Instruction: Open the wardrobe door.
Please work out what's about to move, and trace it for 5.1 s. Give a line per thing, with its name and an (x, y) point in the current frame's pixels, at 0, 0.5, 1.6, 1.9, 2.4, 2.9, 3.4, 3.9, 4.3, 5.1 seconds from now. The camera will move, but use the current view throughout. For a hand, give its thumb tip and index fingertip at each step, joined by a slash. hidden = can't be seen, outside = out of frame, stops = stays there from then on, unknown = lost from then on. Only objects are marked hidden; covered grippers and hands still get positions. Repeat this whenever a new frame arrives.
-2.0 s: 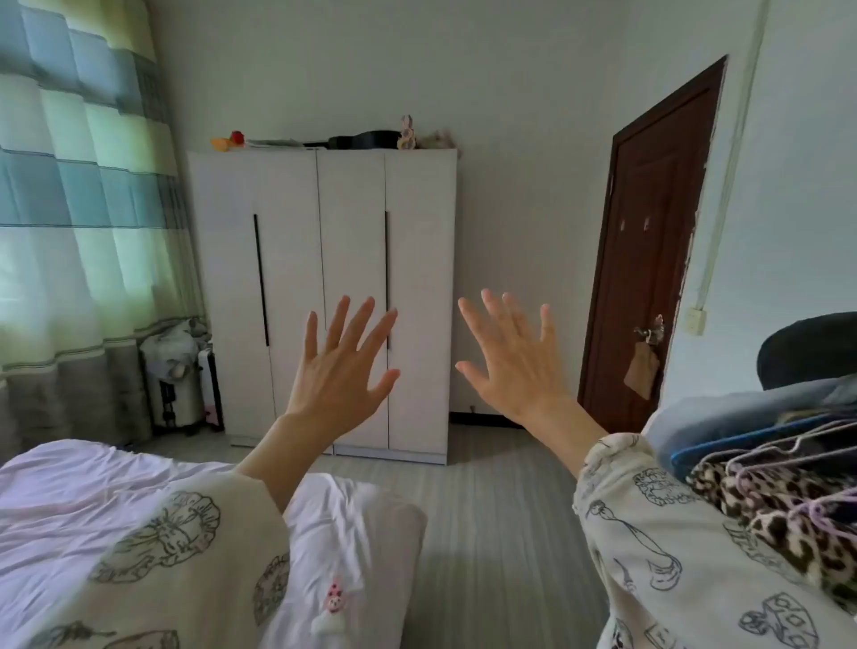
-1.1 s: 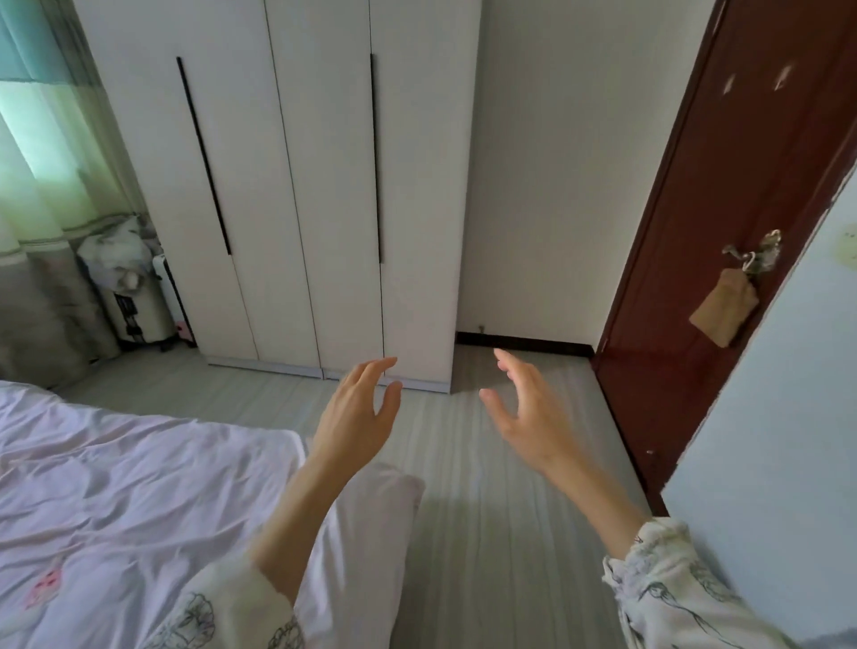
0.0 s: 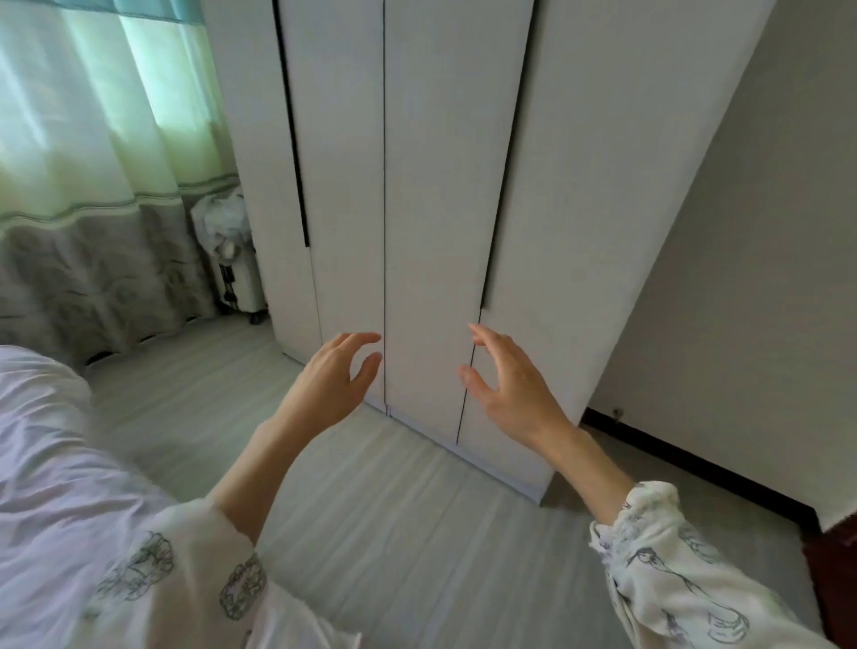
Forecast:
white wardrobe door with long black handle: (260, 167) (260, 167) (260, 167) (260, 167) (264, 103) (236, 104) (207, 101) (176, 97) (154, 89) (195, 88)
left hand: (379, 352)/(380, 332) (302, 239)/(299, 232) (271, 110)/(267, 100) (278, 95)/(269, 81) (278, 92)/(283, 79) (228, 92)/(235, 73) (157, 90)/(163, 71) (96, 86)/(108, 70) (79, 79)/(88, 65) (256, 95)/(264, 85)
right hand: (460, 362)/(467, 318) (359, 229)/(359, 205) (297, 103)/(296, 82) (305, 106)/(299, 78) (308, 108)/(301, 80) (244, 113)/(253, 95) (173, 111)/(177, 95) (114, 104)/(121, 90) (117, 103)/(126, 95) (283, 110)/(286, 87)

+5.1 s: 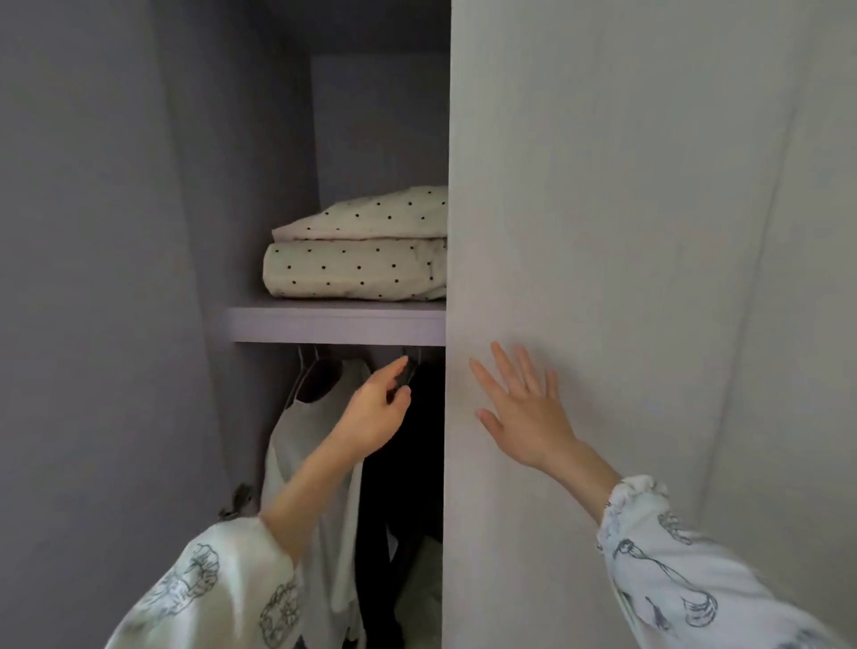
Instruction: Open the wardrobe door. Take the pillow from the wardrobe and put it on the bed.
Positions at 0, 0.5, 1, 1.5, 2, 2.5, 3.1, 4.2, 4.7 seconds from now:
plain white wardrobe door: (596, 321) (595, 303) (600, 348) (670, 367) outside outside (772, 301) stops
cream polka-dot pillow with pink underside: (395, 215) (395, 215) (395, 215) (395, 215) (395, 215) (395, 215) (395, 215) (472, 212) (468, 205)
left hand: (405, 389)/(404, 356) (465, 378)/(461, 331) (474, 437)/(472, 371) (587, 563)/(588, 445) outside outside (602, 381)/(617, 357) (448, 227)/(444, 182) (441, 226)/(444, 177)
right hand: (479, 406)/(475, 356) (502, 427)/(504, 382) (519, 458)/(523, 400) (594, 625)/(592, 527) outside outside (688, 385)/(663, 372) (466, 226)/(476, 176) (505, 207)/(490, 192)

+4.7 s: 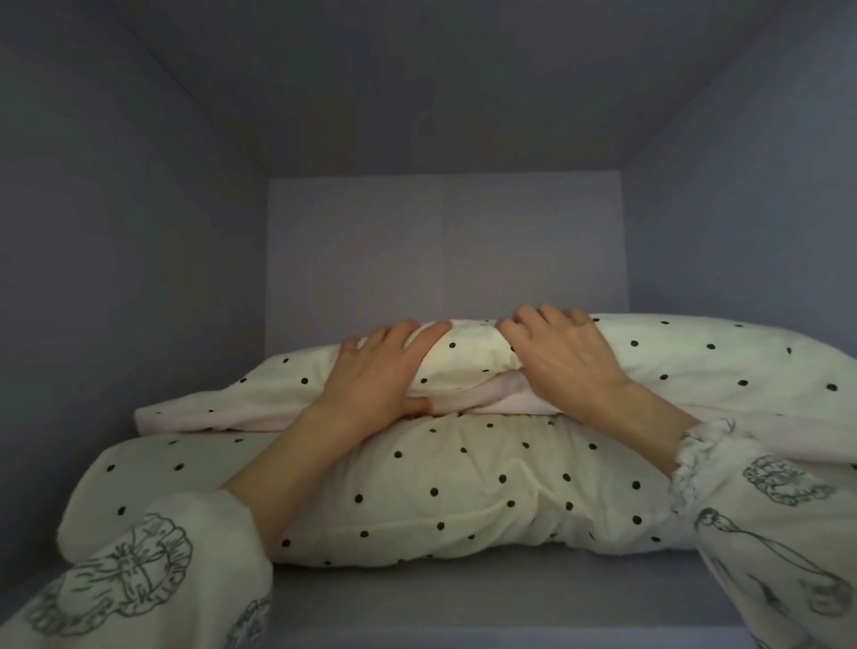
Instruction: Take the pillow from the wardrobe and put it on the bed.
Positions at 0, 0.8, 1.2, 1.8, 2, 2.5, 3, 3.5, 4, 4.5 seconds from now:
cream polka-dot pillow with pink underside: (489, 364) (533, 278) (596, 383) (591, 582) (565, 581) (530, 569) (519, 598) outside outside outside
left hand: (441, 398)/(443, 318) (397, 278)/(446, 163) (298, 515)/(480, 230) unknown
right hand: (550, 364)/(520, 340) (673, 195)/(615, 163) unknown

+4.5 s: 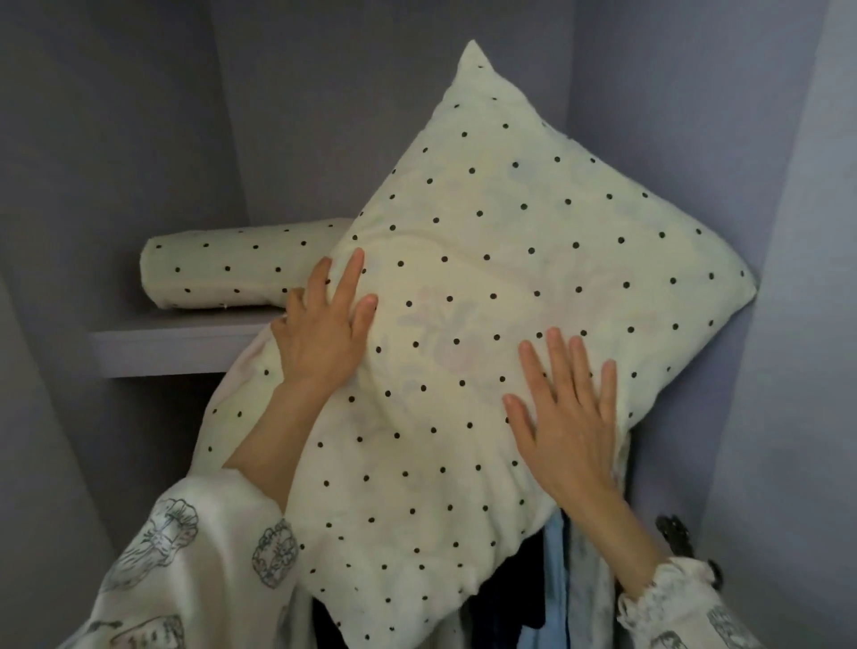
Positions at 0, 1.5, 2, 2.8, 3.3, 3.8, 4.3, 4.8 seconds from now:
cream polka-dot pillow with pink underside: (455, 355) (470, 571) outside hidden hidden hidden hidden hidden
left hand: (368, 296)/(353, 254) (328, 465)/(276, 389) outside/(195, 550) unknown
right hand: (512, 391)/(529, 342) (613, 508)/(685, 381) outside unknown

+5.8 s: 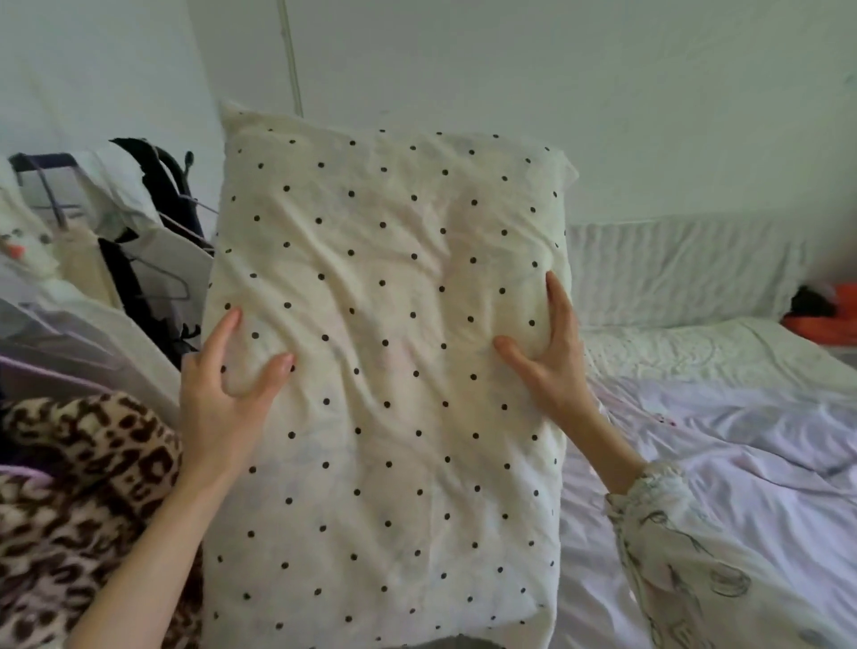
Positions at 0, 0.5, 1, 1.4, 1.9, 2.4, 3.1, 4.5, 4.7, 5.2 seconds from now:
cream polka-dot pillow with pink underside: (388, 385) (444, 313) (485, 265) (523, 257) (557, 269) (557, 313) (543, 375) (553, 371) stops
left hand: (294, 357)/(237, 304) (394, 261)/(369, 233) (449, 214)/(436, 195) (498, 206)/(490, 191) (541, 213)/(538, 202) (554, 253)/(557, 247) (557, 312)/(559, 311) (528, 315)/(530, 309) (524, 310)/(530, 303) (539, 310)/(543, 307)
right hand: (495, 338)/(549, 270) (510, 263)/(545, 225) (527, 225)/(559, 202) (561, 222)/(590, 207) (590, 236)/(620, 226) (587, 275)/(615, 272) (578, 341)/(596, 351) (540, 337)/(559, 349) (532, 333)/(555, 344) (568, 336)/(584, 349)

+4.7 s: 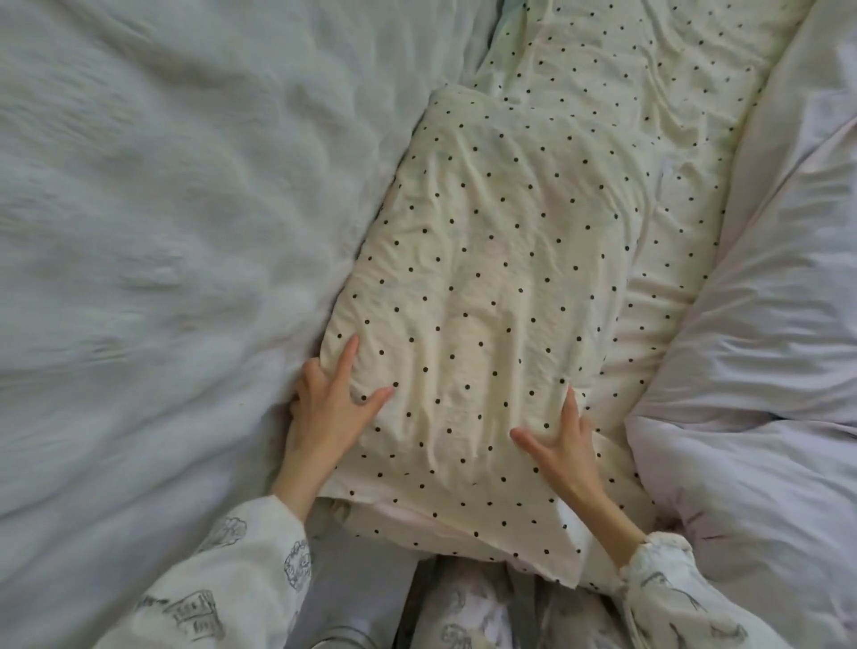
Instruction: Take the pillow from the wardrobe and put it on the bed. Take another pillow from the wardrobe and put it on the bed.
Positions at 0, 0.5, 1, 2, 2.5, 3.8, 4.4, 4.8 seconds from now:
cream polka-dot pillow with pink underside: (479, 335) (477, 337) (477, 330) (450, 311) (450, 311) hidden hidden hidden
left hand: (394, 387)/(353, 332) (393, 318)/(367, 284) (425, 255)/(397, 217) (538, 489)/(532, 460) outside unknown
right hand: (510, 429)/(568, 381) (571, 336)/(617, 316) (549, 279)/(605, 250) (646, 516)/(657, 476) outside unknown

